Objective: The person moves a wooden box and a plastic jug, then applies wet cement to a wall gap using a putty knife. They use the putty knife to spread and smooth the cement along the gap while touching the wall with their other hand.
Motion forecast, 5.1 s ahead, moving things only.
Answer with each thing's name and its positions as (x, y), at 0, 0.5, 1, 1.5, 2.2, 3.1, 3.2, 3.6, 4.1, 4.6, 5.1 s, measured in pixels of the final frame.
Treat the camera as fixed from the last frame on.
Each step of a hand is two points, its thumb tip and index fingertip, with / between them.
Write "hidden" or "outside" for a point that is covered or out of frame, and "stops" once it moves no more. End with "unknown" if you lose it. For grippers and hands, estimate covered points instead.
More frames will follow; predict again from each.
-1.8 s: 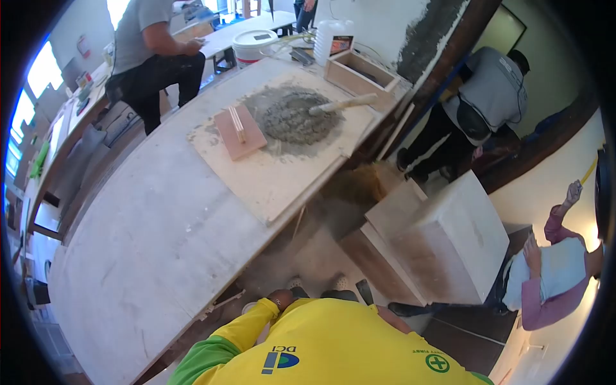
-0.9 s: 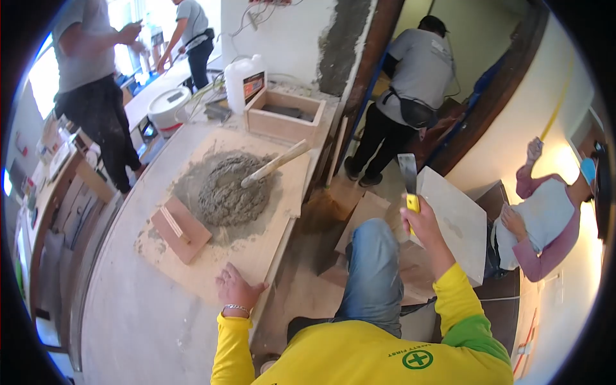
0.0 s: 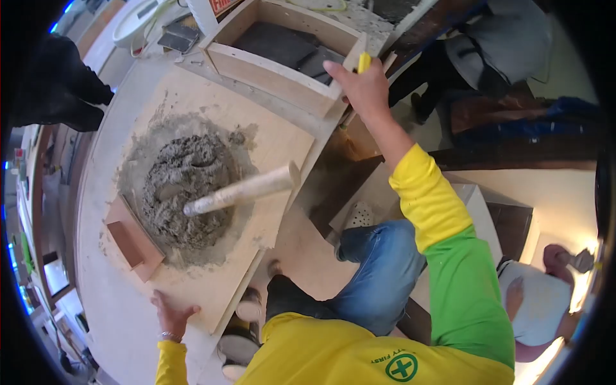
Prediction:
open wooden box: (284, 53) (288, 53) (285, 43) (284, 34) (21, 152) (121, 336) (124, 341) stops
white plastic jug with label: (214, 10) (214, 10) (214, 10) (214, 10) (214, 10) (214, 10) (214, 10) (214, 10) outside (50, 258) (89, 296)
putty knife with yellow handle: (364, 61) (365, 75) (366, 71) (371, 62) hidden (419, 131) (429, 177) (433, 257) (418, 276) (412, 231) (409, 214)
left hand: (200, 310)/(155, 291) (202, 308)/(155, 291) (204, 308)/(156, 290) (191, 307)/(157, 290) (23, 217)/(36, 213) (137, 345)/(159, 342) (137, 334)/(165, 341) (145, 9)/(141, 8) outside (34, 278)/(37, 279) (77, 304)/(75, 309)
right hand: (328, 65)/(356, 65) (337, 77)/(362, 79) (332, 72)/(361, 77) (338, 66)/(359, 72) unknown

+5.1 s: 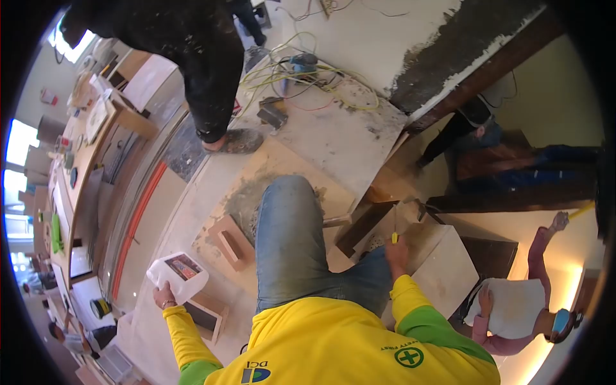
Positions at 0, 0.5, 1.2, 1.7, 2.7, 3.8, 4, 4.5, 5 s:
putty knife with yellow handle: (395, 234) (398, 239) (395, 316) (443, 266) (523, 27) outside outside hidden hidden
left hand: (166, 282)/(156, 286) (234, 192)/(223, 181) (269, 179)/(257, 181) (266, 189)/(263, 185) (261, 155)/(254, 162) (301, 148)/(285, 151) (295, 154)/(281, 154) (287, 107)/(275, 113) unknown
right hand: (389, 238)/(397, 239) (393, 244)/(401, 243) (388, 322)/(394, 321) (411, 290)/(416, 290) (535, 15)/(534, 20) unknown

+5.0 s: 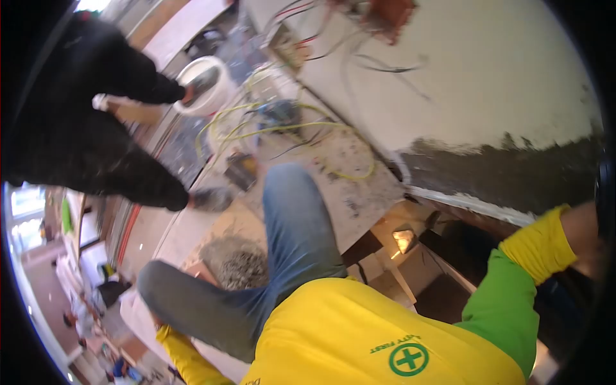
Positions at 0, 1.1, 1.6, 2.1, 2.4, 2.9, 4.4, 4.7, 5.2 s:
putty knife with yellow handle: hidden hidden hidden (582, 258) (535, 271) (483, 277) hidden hidden hidden
loose electrical wire ends: (385, 70) (385, 70) (340, 15) outside outside stops

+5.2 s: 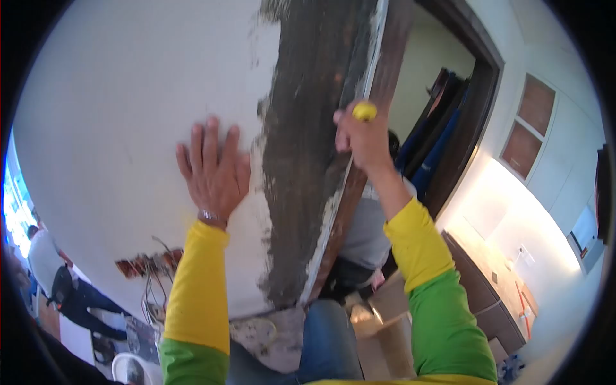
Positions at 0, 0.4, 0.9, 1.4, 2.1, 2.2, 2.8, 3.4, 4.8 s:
putty knife with yellow handle: (360, 114) (358, 118) (371, 136) (376, 145) (382, 157) (382, 157) (381, 172) (382, 189) (358, 190)
left hand: (241, 155)/(230, 128) (243, 158)/(230, 131) (245, 159)/(230, 132) (250, 159)/(232, 132) (254, 158)/(234, 130) (253, 158)/(233, 130) (255, 158)/(232, 129) (256, 158)/(233, 128) (244, 157)/(229, 125)
right hand: (336, 115)/(343, 118) (335, 120)/(343, 123) (348, 134)/(356, 136) (353, 144)/(362, 145) (358, 155)/(369, 154) (359, 155)/(369, 154) (361, 169)/(370, 169) (360, 187)/(369, 184) (377, 165)/(382, 168)

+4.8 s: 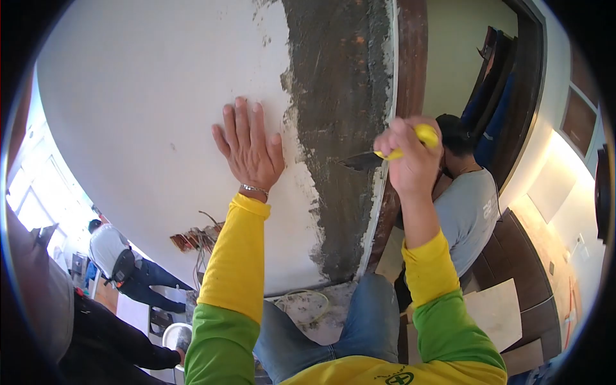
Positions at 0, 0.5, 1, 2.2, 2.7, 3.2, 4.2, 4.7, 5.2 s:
putty knife with yellow handle: (385, 154) (373, 122) (357, 114) (357, 159) (343, 182) (344, 179) (371, 212) (393, 137) (381, 156)
right hand: (402, 126)/(411, 129) (347, 94)/(364, 103) (337, 94)/(353, 100) (330, 149)/(342, 154) (316, 174)/(328, 177) (326, 176)/(338, 179) (363, 200)/(372, 202) (426, 106)/(426, 112) (384, 128)/(394, 129)

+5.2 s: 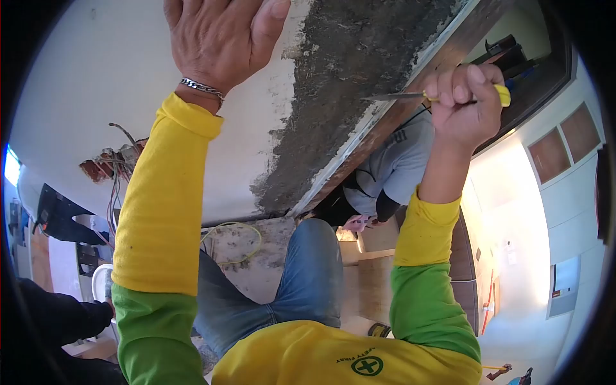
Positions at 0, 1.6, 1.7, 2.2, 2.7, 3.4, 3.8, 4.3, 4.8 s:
putty knife with yellow handle: (428, 96) (327, 191) (345, 176) (369, 148) (369, 150) (288, 209) (291, 212) (323, 200) (314, 210)
right hand: (451, 66)/(460, 74) (338, 158)/(345, 163) (360, 149)/(370, 153) (377, 133)/(388, 143) (375, 125)/(383, 137) (287, 195)/(294, 197) (316, 217)/(306, 212) (343, 224)/(328, 203) (335, 225)/(322, 211)

